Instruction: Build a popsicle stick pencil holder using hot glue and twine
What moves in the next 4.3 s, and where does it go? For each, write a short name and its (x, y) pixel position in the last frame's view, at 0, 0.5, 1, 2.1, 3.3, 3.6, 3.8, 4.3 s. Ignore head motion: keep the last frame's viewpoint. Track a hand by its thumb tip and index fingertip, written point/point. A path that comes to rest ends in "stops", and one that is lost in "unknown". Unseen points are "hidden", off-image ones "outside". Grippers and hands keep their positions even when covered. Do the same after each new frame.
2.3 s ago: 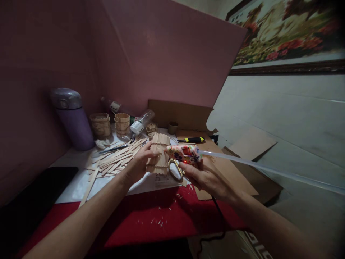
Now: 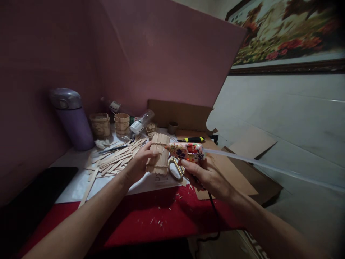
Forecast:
popsicle stick pencil holder: (159, 154) (159, 154) (154, 147) (145, 141) (155, 149) stops
floral patterned hot glue gun: (189, 152) (197, 148) (205, 155) (206, 159) stops
left hand: (160, 152)/(164, 142) (159, 152)/(163, 144) (154, 147)/(156, 140) (144, 137)/(145, 134) (157, 146)/(159, 142) stops
right hand: (181, 159)/(193, 179) (186, 155)/(193, 173) (206, 158)/(204, 155) (164, 149)/(164, 150) (161, 141)/(167, 146) (161, 141)/(172, 147) (160, 142)/(169, 147) (159, 142)/(165, 148)

